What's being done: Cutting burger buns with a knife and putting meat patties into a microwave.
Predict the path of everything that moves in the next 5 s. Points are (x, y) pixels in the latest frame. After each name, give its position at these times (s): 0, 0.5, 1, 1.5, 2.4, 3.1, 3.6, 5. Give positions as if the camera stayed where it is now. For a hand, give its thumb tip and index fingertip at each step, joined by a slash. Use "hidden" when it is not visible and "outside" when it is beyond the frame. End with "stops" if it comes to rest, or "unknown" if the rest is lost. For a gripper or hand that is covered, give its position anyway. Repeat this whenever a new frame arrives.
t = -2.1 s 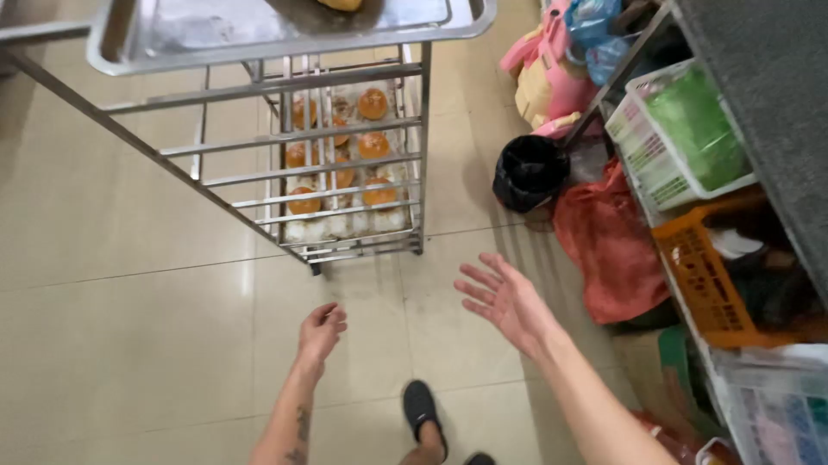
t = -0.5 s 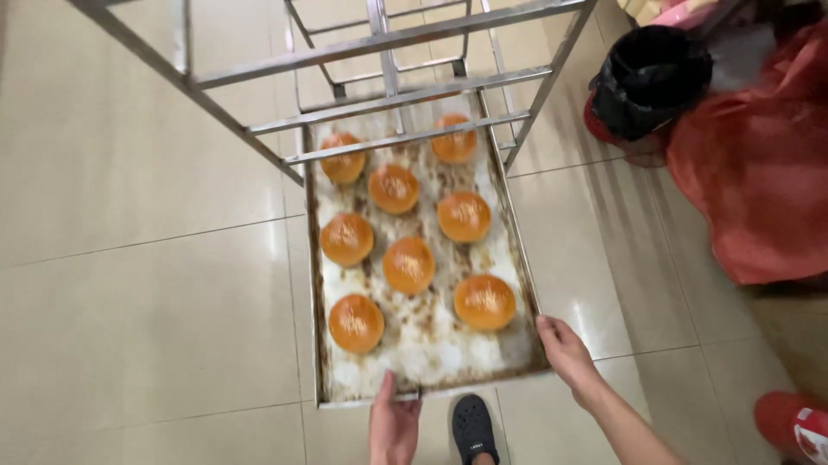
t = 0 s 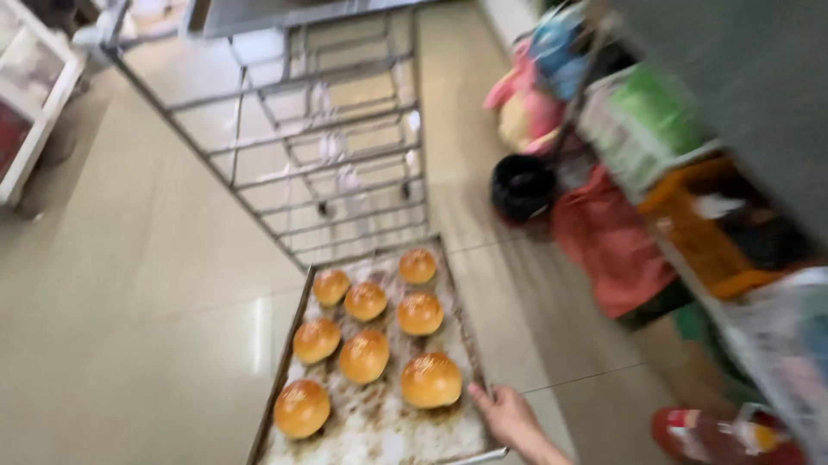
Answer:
stained metal baking tray: (369, 349) (465, 238) (542, 108) (522, 28) (524, 55) (534, 38) stops
sesame burger bun: (431, 380) (526, 257) (587, 166) (543, 135) (512, 169) (506, 170) (494, 159) (549, 19)
sesame burger bun: (301, 408) (363, 295) (407, 158) (392, 67) (427, 89) (442, 75) (452, 83) outside
sesame burger bun: (364, 357) (454, 237) (524, 113) (506, 42) (508, 78) (509, 67) (509, 67) (514, 76)
sesame burger bun: (419, 314) (532, 185) (628, 79) (607, 35) (587, 78) (578, 64) (578, 64) (568, 70)
sesame burger bun: (316, 340) (409, 224) (497, 58) outside outside outside stops
sesame burger bun: (365, 301) (468, 174) (572, 36) outside outside outside stops
sesame burger bun: (417, 266) (548, 125) (676, 3) outside (657, 3) outside stops
sesame burger bun: (330, 285) (426, 158) (531, 3) outside outside stops
right hand: (472, 385)/(486, 402) (578, 262)/(588, 285) (632, 192)/(617, 223) (600, 151)/(579, 166) (565, 186)/(568, 193) (542, 149)/(539, 177) (525, 151)/(516, 173) (556, 143)/(557, 161)

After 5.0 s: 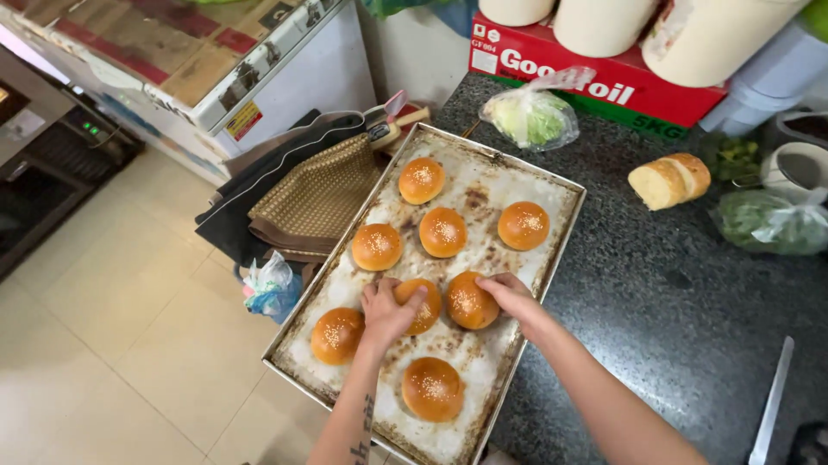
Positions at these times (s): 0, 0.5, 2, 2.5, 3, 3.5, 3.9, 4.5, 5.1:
long bread knife: (771, 413) (771, 413) (771, 413) (771, 413) (771, 413) (771, 413) (771, 413) outside (476, 459)
sesame burger bun: (417, 305) (416, 315) (336, 224) stops
sesame burger bun: (471, 300) (482, 319) (425, 217) stops
sesame burger bun: (376, 247) (376, 247) (392, 280) (344, 304) stops
sesame burger bun: (523, 225) (523, 225) (523, 225) (528, 260) (510, 268) (471, 147) stops
sesame burger bun: (420, 180) (420, 180) (420, 180) (434, 194) (490, 178) (585, 384) stops
left hand: (421, 289)/(395, 284) (422, 302)/(405, 290) (384, 245)/(367, 239) (402, 200)/(391, 212) (444, 195)/(413, 194) (397, 234)/(388, 233) (376, 309)/(377, 283) (441, 410)/(446, 387) (449, 415)/(456, 405)
right hand: (480, 279)/(487, 282) (483, 304)/(475, 294) (495, 232)/(494, 223) (555, 254)/(551, 254) (523, 254)/(523, 249) (549, 265)/(547, 256) (633, 447)/(629, 445) outside (503, 395)/(500, 372)

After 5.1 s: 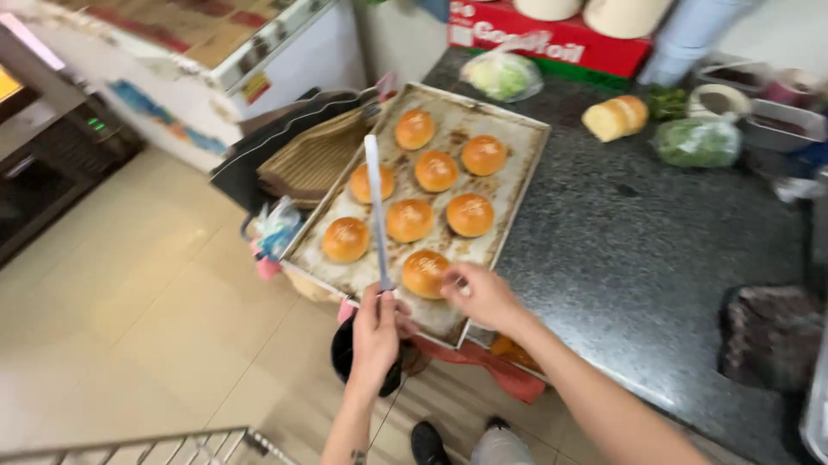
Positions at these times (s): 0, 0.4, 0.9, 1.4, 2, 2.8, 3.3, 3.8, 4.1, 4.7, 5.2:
long bread knife: (380, 239) (364, 273) (443, 264) (442, 309) (444, 288) (449, 308) (456, 307) (451, 305) (441, 330) (453, 317) (452, 323)
sesame burger bun: (426, 274) (439, 236) (556, 270) (487, 294) (443, 274) (441, 280) (446, 285) (440, 282) (440, 284) (435, 291) (434, 287)
left hand: (394, 295)/(401, 291) (370, 326)/(378, 320) (433, 320)/(432, 321) (428, 359)/(435, 375) (423, 330)/(429, 349) (426, 349)/(433, 370) (431, 348)/(439, 367) (429, 345)/(438, 362) (420, 367)/(424, 388) (436, 356)/(443, 374) (434, 365)/(436, 379)
right hand: (444, 293)/(445, 278) (438, 261)/(435, 214) (544, 288)/(563, 243) (493, 306)/(525, 269) (444, 287)/(467, 242) (443, 288)/(467, 250) (447, 294)/(473, 258) (443, 290)/(469, 258) (444, 292)/(470, 261) (440, 297)/(466, 267) (440, 295)/(464, 265)

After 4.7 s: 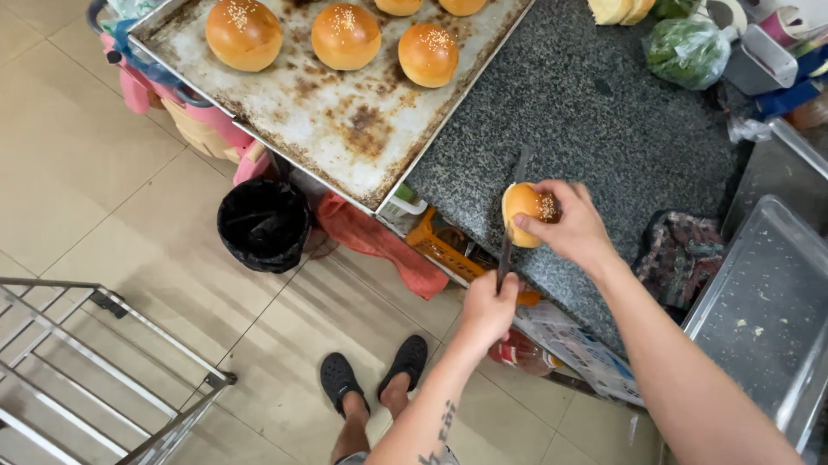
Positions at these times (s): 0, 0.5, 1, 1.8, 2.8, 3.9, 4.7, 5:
long bread knife: (506, 243) (510, 250) (513, 278) (522, 270) (410, 240) (365, 151) (427, 147) (432, 167)
sesame burger bun: (529, 213) (530, 211) (538, 218) (552, 221) (572, 215) (294, 51) stops
sesame burger bun: (428, 54) (428, 54) (428, 54) (428, 54) (428, 54) (483, 97) (495, 127) (469, 107)
left hand: (512, 282)/(516, 299) (516, 290)/(514, 305) (519, 316)/(521, 327) (523, 310)/(521, 324) (403, 294)/(415, 303) (371, 202)/(384, 212) (421, 188)/(431, 202) (431, 207)/(443, 219)
right hand: (518, 221)/(539, 189) (515, 219)/(535, 187) (516, 218)/(535, 187) (520, 219)/(540, 190) (521, 238)/(554, 180) (467, 146)/(483, 99) (492, 181)/(509, 139) (479, 159)/(502, 114)

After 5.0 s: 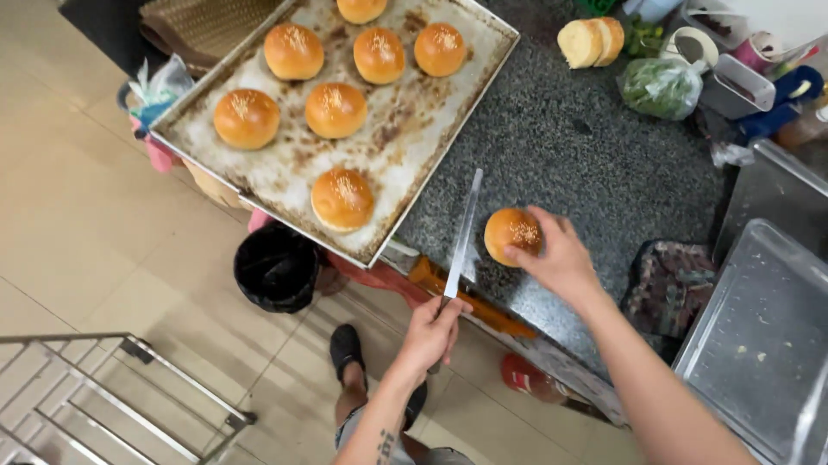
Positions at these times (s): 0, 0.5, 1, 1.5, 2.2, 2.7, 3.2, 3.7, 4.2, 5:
long bread knife: (459, 258) (488, 244) (496, 247) (501, 264) (500, 265) (507, 263) (512, 290) (520, 318) (524, 309) (444, 323)
sesame burger bun: (512, 236) (517, 225) (521, 225) (522, 230) (518, 231) (519, 223) (523, 223) (534, 239) (542, 239) (547, 234)
left hand: (458, 301)/(468, 312) (493, 289)/(506, 299) (505, 297)/(518, 307) (513, 309)/(524, 321) (516, 308)/(526, 320) (516, 312)/(522, 326) (520, 337)/(521, 349) (525, 358)/(528, 369) (527, 349)/(529, 363) (433, 373)/(439, 383)
right hand: (508, 253)/(533, 208) (507, 237)/(522, 193) (512, 234)/(528, 193) (513, 235)/(529, 196) (506, 235)/(529, 201) (507, 229)/(534, 200) (510, 234)/(538, 206) (516, 245)/(544, 219) (517, 249)/(544, 223) (515, 241)/(547, 208)

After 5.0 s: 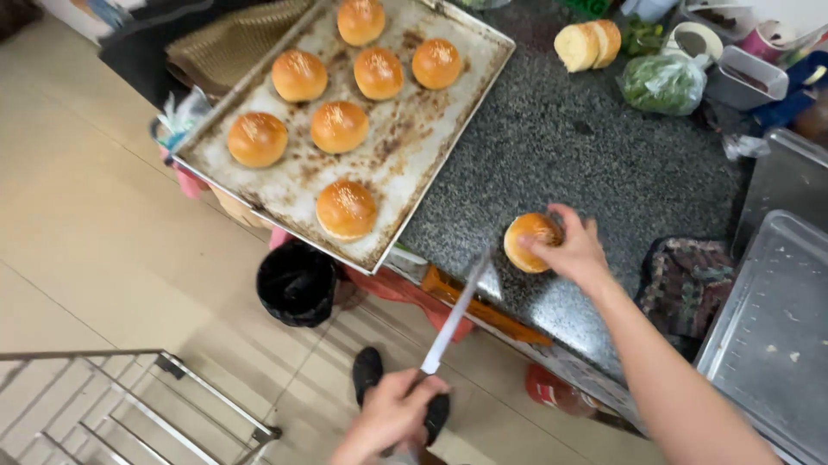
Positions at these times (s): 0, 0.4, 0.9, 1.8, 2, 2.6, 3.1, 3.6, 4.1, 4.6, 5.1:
long bread knife: (449, 329) (408, 278) (386, 255) (398, 253) (409, 253) (431, 278) (467, 255) (467, 258) (470, 268) (473, 295) (475, 314)
sesame burger bun: (339, 127) (339, 127) (339, 127) (491, 211) (517, 262) (468, 250) (456, 242) (455, 239) (459, 239) (461, 242) (465, 243)
sesame burger bun: (532, 242) (546, 239) (491, 238) (319, 126) stops
left hand: (439, 378)/(446, 388) (406, 332)/(420, 338) (385, 307)/(401, 314) (397, 303)/(410, 314) (400, 304)/(411, 316) (425, 321)/(438, 334) (465, 304)/(482, 318) (470, 307)/(487, 319) (477, 317)/(491, 330) (478, 346)/(493, 360) (479, 358)/(492, 374)
right hand: (520, 245)/(553, 209) (516, 255)/(548, 199) (467, 266)/(486, 208) (481, 246)/(492, 192) (510, 279)/(533, 235) (495, 265)/(537, 226) (481, 252)/(503, 209) (481, 250)/(504, 207) (484, 247)/(508, 206) (486, 249)/(510, 210) (487, 248)/(514, 212)

